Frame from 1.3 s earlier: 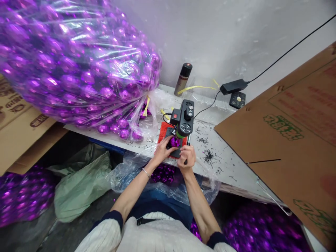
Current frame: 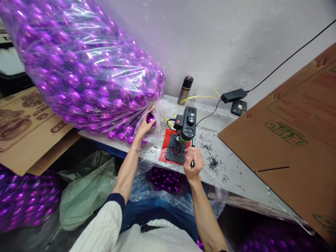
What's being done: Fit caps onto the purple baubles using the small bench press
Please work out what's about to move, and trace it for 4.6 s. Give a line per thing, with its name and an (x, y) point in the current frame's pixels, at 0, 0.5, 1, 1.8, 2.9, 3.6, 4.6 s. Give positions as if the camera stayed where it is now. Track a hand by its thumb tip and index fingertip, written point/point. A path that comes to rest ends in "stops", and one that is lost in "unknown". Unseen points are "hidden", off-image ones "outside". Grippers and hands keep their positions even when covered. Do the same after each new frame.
black press lever handle: (193, 163) (201, 157) (200, 158) (193, 164) (191, 165) (197, 161) (200, 158)
shiny purple bauble: (151, 119) (164, 144) (174, 145) (179, 146) (179, 145) (177, 177) hidden
shiny purple bauble: hidden (153, 124) (153, 124) (153, 124) (153, 124) (153, 124) (168, 146)
left hand: (155, 120)/(150, 113) (162, 142)/(160, 138) (176, 146)/(171, 140) (181, 153)/(177, 142) (180, 153)/(178, 143) (180, 190)/(177, 171) (166, 146)/(165, 140)
right hand: (190, 153)/(184, 157) (196, 146)/(190, 153) (196, 146)/(189, 153) (191, 154)/(185, 157) (190, 157)/(184, 159) (194, 150)/(187, 155) (196, 146)/(190, 153)

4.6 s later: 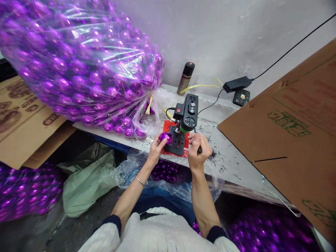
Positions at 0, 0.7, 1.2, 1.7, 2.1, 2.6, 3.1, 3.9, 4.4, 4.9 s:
black press lever handle: (200, 150) (200, 150) (198, 152) (190, 157) (190, 157) (184, 155) (196, 152) (192, 154) (192, 155) (200, 148)
shiny purple bauble: (166, 139) (177, 140) (178, 140) (177, 139) (177, 139) (177, 139) (175, 169) hidden hidden hidden
shiny purple bauble: hidden hidden hidden hidden hidden hidden hidden hidden (151, 130) (172, 139)
left hand: (165, 139)/(164, 132) (180, 145)/(176, 134) (181, 146)/(177, 133) (180, 146)/(177, 134) (180, 146)/(177, 134) (179, 144)/(177, 134) (178, 176)/(175, 159) unknown
right hand: (196, 138)/(189, 145) (195, 138)/(189, 144) (194, 141)/(187, 145) (188, 149)/(183, 150) (188, 150)/(182, 151) (184, 150)/(180, 152) (192, 140)/(186, 145) (189, 144)/(183, 149) (189, 144)/(183, 148) (195, 137)/(188, 143)

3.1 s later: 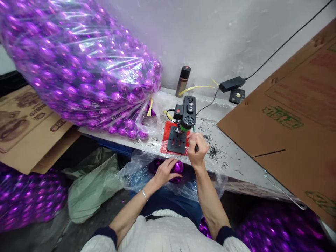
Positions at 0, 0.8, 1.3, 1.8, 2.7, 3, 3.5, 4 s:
black press lever handle: (197, 148) (193, 150) (193, 151) (200, 143) (192, 153) (192, 153) (190, 153) (197, 149)
shiny purple bauble: hidden hidden (153, 131) (174, 138) (178, 139) (178, 139) (178, 139) (179, 159)
right hand: (193, 136)/(187, 141) (190, 141)/(185, 145) (190, 140)/(185, 145) (195, 133)/(189, 139) (189, 144)/(184, 147) (189, 145)/(184, 147) (188, 146)/(183, 149) (194, 138)/(188, 144)

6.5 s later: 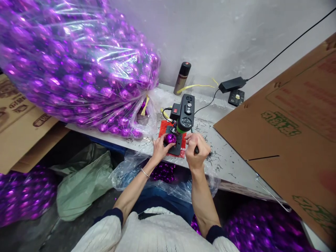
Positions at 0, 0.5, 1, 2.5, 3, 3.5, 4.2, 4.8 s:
black press lever handle: (196, 150) (195, 153) (188, 157) (191, 154) (189, 155) (189, 155) (199, 147) (196, 151)
shiny purple bauble: (171, 139) (175, 140) (174, 140) (170, 173) hidden hidden hidden hidden
shiny purple bauble: hidden hidden hidden hidden (146, 110) (153, 120) (165, 139) (175, 140)
left hand: (174, 143)/(168, 134) (178, 145)/(173, 134) (178, 145)/(173, 135) (174, 184)/(171, 166) (147, 113)/(147, 106) unknown
right hand: (193, 138)/(185, 144) (190, 142)/(183, 144) (185, 148)/(180, 150) (188, 143)/(182, 149) (187, 144)/(181, 150) (187, 145)/(181, 150) (194, 135)/(187, 142) (193, 138)/(186, 145)

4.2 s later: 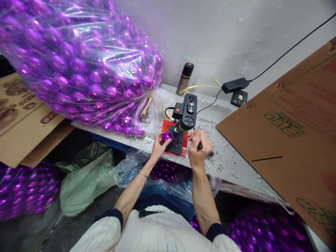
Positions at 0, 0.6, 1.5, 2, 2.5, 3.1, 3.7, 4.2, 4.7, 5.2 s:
black press lever handle: (200, 146) (197, 149) (189, 155) (189, 156) (188, 156) (194, 153) (191, 154) stops
shiny purple bauble: (167, 138) (176, 139) (176, 139) (176, 139) (176, 139) (175, 162) hidden hidden hidden hidden
left hand: (171, 139)/(165, 134) (179, 144)/(174, 133) (178, 145)/(176, 133) (179, 145)/(176, 134) (179, 145)/(176, 134) (176, 170)/(173, 153) (144, 118)/(148, 114) (151, 113)/(148, 111) unknown
right hand: (196, 133)/(188, 140) (194, 137)/(187, 143) (187, 146)/(181, 148) (187, 147)/(181, 149) (187, 147)/(181, 150) (192, 140)/(185, 147) (189, 143)/(183, 148) stops

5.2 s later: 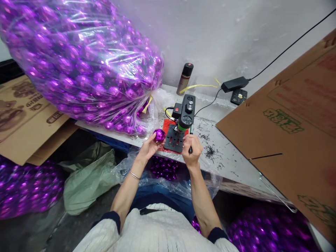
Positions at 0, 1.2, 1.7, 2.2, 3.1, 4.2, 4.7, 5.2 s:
shiny purple bauble: (159, 136) (159, 141) (173, 136) (175, 137) (177, 137) (173, 168) hidden hidden
left hand: (156, 132)/(160, 131) (156, 136)/(164, 138) (177, 140)/(171, 132) (179, 143)/(175, 133) (180, 142)/(176, 132) (177, 175)/(174, 160) (144, 113)/(145, 108) unknown

